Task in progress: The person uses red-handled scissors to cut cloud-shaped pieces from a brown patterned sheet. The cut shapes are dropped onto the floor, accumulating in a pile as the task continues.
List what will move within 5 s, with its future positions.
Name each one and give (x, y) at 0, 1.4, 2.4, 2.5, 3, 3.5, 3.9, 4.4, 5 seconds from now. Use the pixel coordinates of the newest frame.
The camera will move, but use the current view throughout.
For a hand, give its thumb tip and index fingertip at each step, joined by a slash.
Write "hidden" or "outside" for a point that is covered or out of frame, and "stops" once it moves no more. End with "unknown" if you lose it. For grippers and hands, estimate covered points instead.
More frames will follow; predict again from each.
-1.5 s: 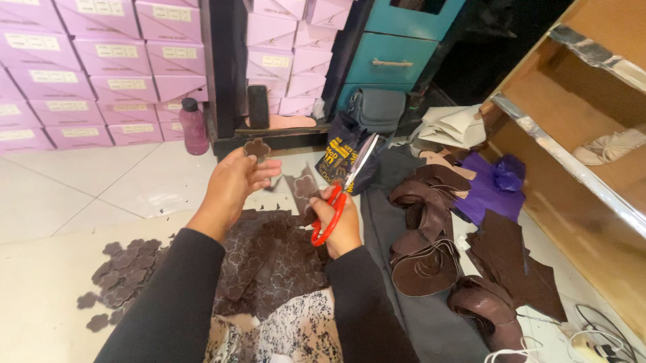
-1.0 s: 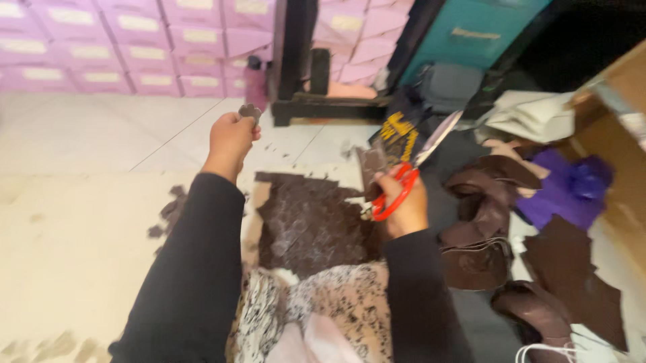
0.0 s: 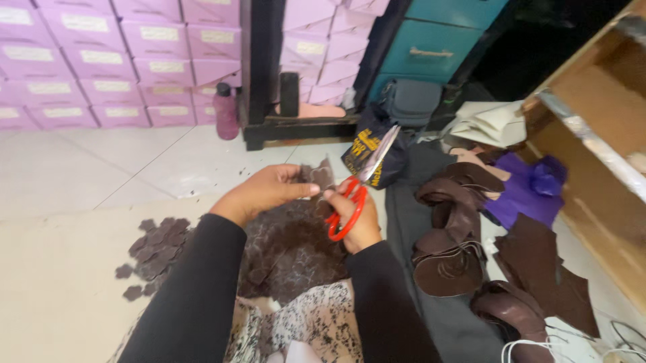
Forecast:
red-handled scissors: (358, 183) (379, 183) (368, 184) (354, 188) (327, 197) stops
brown patterned strip: (319, 182) (330, 177) (300, 149) (298, 142) (319, 144) (325, 143) (328, 141) (325, 138) (321, 138)
left hand: (314, 186)/(316, 184) (284, 187)/(307, 165) (292, 155)/(295, 156) (286, 151)/(290, 149) (307, 154)/(303, 159) (318, 156)/(314, 163) (318, 155)/(315, 159) (312, 153)/(310, 157) (308, 150)/(304, 154)
right hand: (328, 194)/(341, 194) (347, 188)/(359, 187) (338, 190)/(346, 196) (329, 194)/(336, 202) (312, 203)/(313, 212) (319, 194)/(314, 209) (318, 191)/(313, 211) (317, 191)/(314, 212) (317, 194)/(318, 217)

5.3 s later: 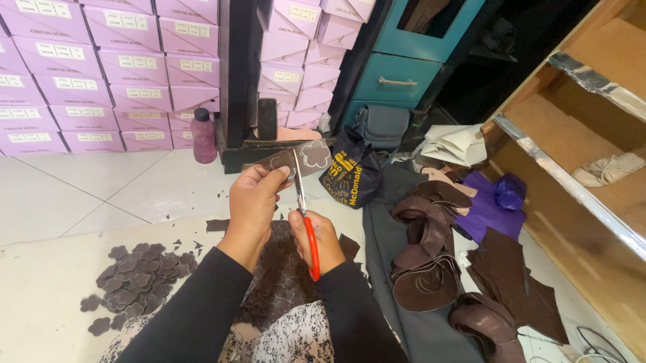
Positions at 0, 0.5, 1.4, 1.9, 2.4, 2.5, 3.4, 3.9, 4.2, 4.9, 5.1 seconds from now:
brown patterned strip: (296, 160) (304, 170) (306, 171) (305, 171) (305, 172) (304, 171) (302, 172) (301, 170) (303, 173) stops
left hand: (284, 170)/(279, 176) (291, 177)/(289, 177) (294, 180)/(290, 175) (298, 184)/(296, 182) (297, 184)/(296, 182) (296, 181)/(296, 182) (297, 180)/(296, 182) (295, 178)/(300, 179) (296, 178)/(301, 182) (290, 179)/(296, 180) (291, 181)/(296, 182)

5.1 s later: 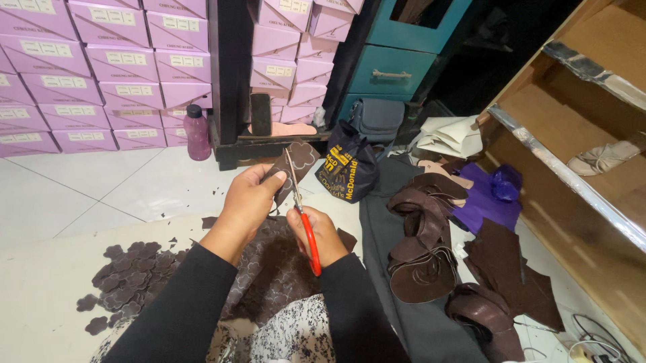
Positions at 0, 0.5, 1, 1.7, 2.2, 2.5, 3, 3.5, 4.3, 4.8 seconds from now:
brown patterned strip: (291, 169) (290, 170) (286, 177) (282, 181) (285, 175) (281, 172) (275, 176) (272, 182) (295, 165) (291, 174)
left hand: (283, 175)/(288, 176) (282, 175)/(287, 177) (279, 180)/(282, 181) (276, 181)/(281, 181) (277, 178)/(281, 180) (273, 174)/(275, 178) (268, 176)/(272, 177) (266, 179)/(270, 180) (284, 168)/(285, 166) (285, 174)/(285, 174)

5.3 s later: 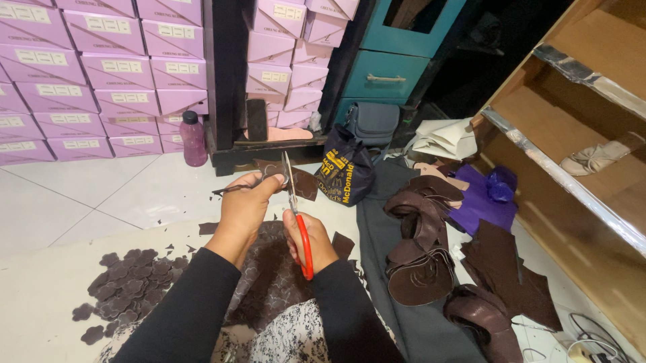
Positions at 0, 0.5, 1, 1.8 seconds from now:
left hand: (279, 177)/(282, 177) (274, 181)/(273, 182) stops

